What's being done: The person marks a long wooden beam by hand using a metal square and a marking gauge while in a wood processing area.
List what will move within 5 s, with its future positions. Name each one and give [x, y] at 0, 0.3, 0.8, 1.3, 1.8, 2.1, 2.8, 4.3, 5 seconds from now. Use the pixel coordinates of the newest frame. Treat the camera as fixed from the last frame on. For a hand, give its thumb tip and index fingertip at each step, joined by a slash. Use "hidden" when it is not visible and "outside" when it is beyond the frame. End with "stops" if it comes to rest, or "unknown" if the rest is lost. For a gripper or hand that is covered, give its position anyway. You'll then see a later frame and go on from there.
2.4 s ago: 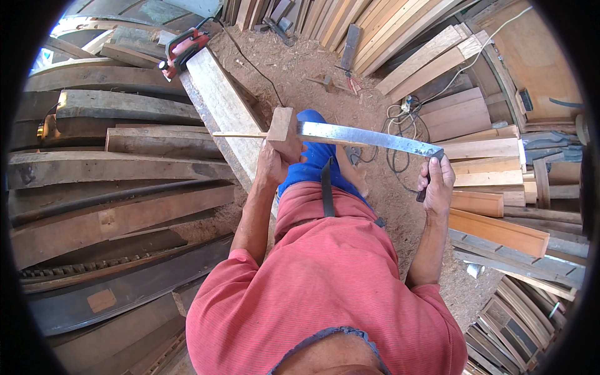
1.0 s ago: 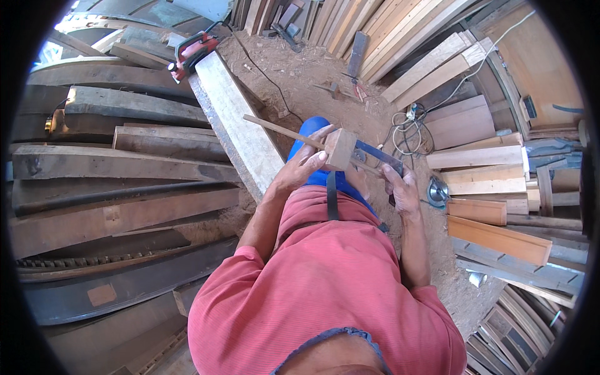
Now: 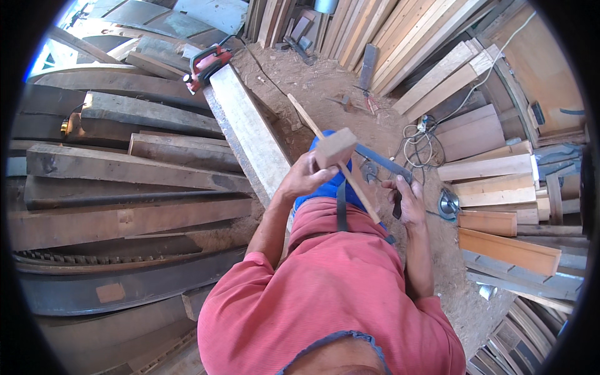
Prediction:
metal try square: [384, 162] [399, 154] [389, 142] [389, 144] [405, 164] [411, 152] [373, 162] [445, 123] [410, 164]
wooden marking gauge with long thin stem: [335, 150] [311, 170] [316, 163] [301, 156] [303, 153] [306, 159] [320, 170] [333, 150] [317, 151]
left hand: [337, 173]/[340, 154] [297, 175]/[329, 162] [299, 157]/[325, 156] [292, 146]/[308, 134] [292, 145]/[307, 135] [301, 148]/[307, 128] [314, 158]/[322, 138] [323, 155]/[331, 150] [298, 146]/[337, 146]
right hand: [397, 177]/[393, 179] [399, 169]/[395, 169] [393, 163]/[394, 163] [408, 171]/[404, 166] [462, 180]/[451, 184] [464, 180]/[451, 181] [397, 198]/[384, 185] [435, 170]/[425, 156] [437, 189]/[436, 200]

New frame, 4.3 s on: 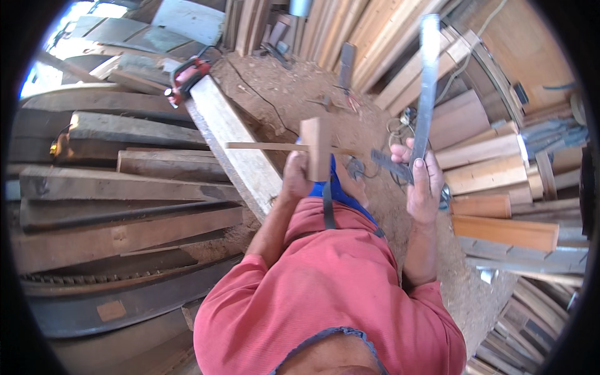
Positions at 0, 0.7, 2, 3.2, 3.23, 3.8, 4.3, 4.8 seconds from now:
metal try square: [425, 112] [393, 156] [370, 149] [385, 131] [384, 131] [376, 178] stops
wooden marking gauge with long thin stem: [316, 149] [299, 151] [309, 156] [311, 165] [310, 165] [303, 162] stops
left hand: [307, 155]/[314, 150] [279, 148]/[319, 145] [294, 151]/[325, 155] [312, 164]/[312, 143] [312, 163]/[314, 143] [288, 156]/[302, 153] [290, 155]/[305, 150] [293, 155]/[305, 150]
right hand: [418, 160]/[407, 147] [422, 179]/[423, 190] [389, 183]/[393, 178] [383, 185]/[386, 178] [382, 186]/[385, 179] [406, 183]/[415, 193] [405, 185]/[412, 193] [403, 184]/[411, 193]

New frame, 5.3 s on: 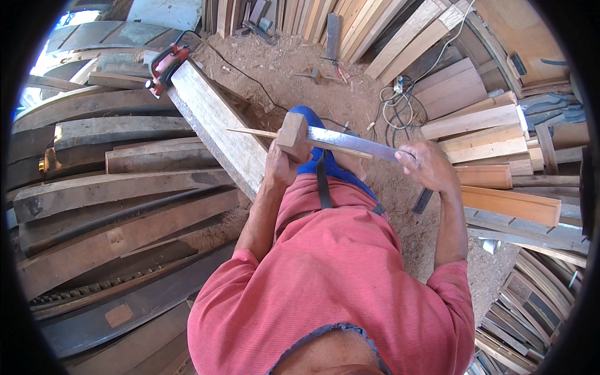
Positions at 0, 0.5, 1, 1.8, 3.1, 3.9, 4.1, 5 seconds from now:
metal try square: [366, 147] [364, 148] [361, 152] [365, 140] [385, 94] [340, 110] [327, 102] [297, 78]
wooden marking gauge with long thin stem: [293, 137] [295, 136] [297, 144] [300, 146] hidden [343, 76] stops
left hand: [279, 133]/[294, 127] [279, 133]/[294, 130] [280, 141]/[299, 142] [283, 140]/[301, 141] [247, 143]/[221, 133] [251, 146]/[224, 133] [254, 147]/[227, 137] [258, 146]/[230, 137]
right hand: [399, 154]/[407, 163] [394, 154]/[404, 163] [386, 154]/[400, 164] [383, 157]/[395, 161] [377, 107]/[379, 110] [351, 119]/[354, 120] [342, 107]/[345, 108] [308, 86]/[313, 88]

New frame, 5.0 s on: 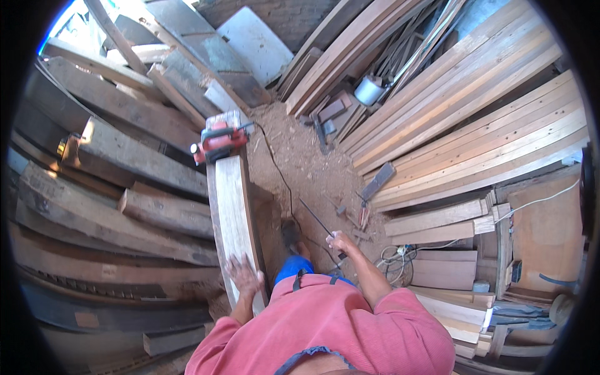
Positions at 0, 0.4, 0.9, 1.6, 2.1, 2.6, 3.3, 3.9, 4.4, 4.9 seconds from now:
metal try square: [323, 227] [365, 208] [367, 160] [377, 88] [376, 90] [375, 89] [394, 87] [318, 117] [327, 121] [385, 190]
wooden marking gauge with short thick stem: hidden hidden hidden [377, 79] [382, 85] [381, 87] [377, 87] [312, 122] [295, 138] [322, 191]
left hand: [260, 274]/[242, 254] [249, 263]/[246, 255] [255, 258]/[239, 247] [233, 221]/[214, 224] [234, 221]/[222, 228] [234, 223]/[212, 225] [239, 218]/[226, 224] [258, 195]/[232, 187] [255, 231]/[241, 215] [262, 240]/[237, 220]
right hand: [328, 241]/[331, 243] [358, 220]/[358, 222] [360, 172]/[360, 176] [377, 83]/[377, 91] [375, 86]/[377, 92] [371, 87]/[372, 93] [381, 89]/[382, 94] [327, 125]/[327, 128] [325, 144]/[320, 147] [373, 221]/[364, 213]

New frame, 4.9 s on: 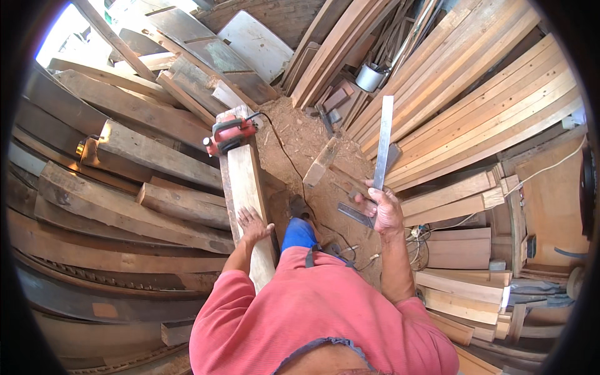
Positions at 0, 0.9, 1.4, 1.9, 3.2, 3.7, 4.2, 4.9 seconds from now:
metal try square: [382, 159] [336, 222] [298, 255] [306, 271] [290, 292] [286, 290] [286, 288] [297, 273]
wooden marking gauge with short thick stem: [322, 162] [278, 223] [236, 269] [240, 273] [240, 270] [247, 267] [252, 267] [250, 274]
left hand: [273, 225]/[249, 208] [269, 220]/[251, 204] [228, 258]/[257, 251] [233, 260]/[255, 248] [248, 284]/[254, 256] [251, 282]/[259, 256] [256, 281]/[264, 259] [259, 284]/[263, 257]
right hand: [373, 189]/[364, 183] [314, 251]/[314, 243] [282, 290]/[285, 281] [286, 291]/[290, 284] [304, 304]/[305, 294] [300, 301]/[301, 293] [300, 299]/[301, 291] [292, 294]/[299, 296]

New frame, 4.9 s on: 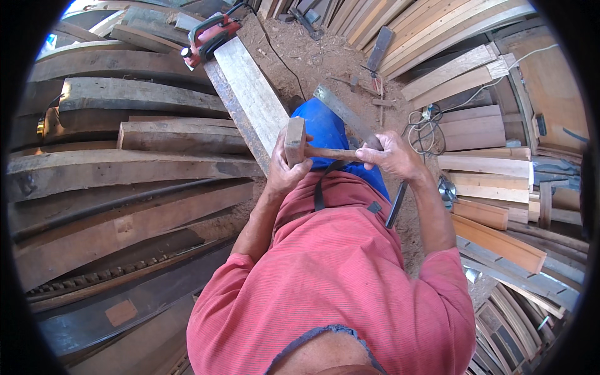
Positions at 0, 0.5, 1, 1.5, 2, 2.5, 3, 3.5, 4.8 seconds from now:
metal try square: [356, 124] [388, 113] [377, 119] [376, 120] [394, 103] [367, 137] [357, 150] [357, 149] [362, 114]
left hand: [307, 163]/[301, 128] [301, 166]/[288, 114] [300, 154]/[291, 115] [305, 154]/[298, 115] [293, 166]/[287, 115] [294, 152]/[293, 118] [294, 149]/[299, 126] stops
right hand: [360, 154]/[366, 158] [370, 148]/[374, 143] [365, 153]/[370, 151] [372, 155]/[372, 150] [407, 130]/[405, 136] [395, 149]/[390, 139] [384, 155]/[381, 147] [382, 154]/[379, 146] [378, 135]/[386, 144]

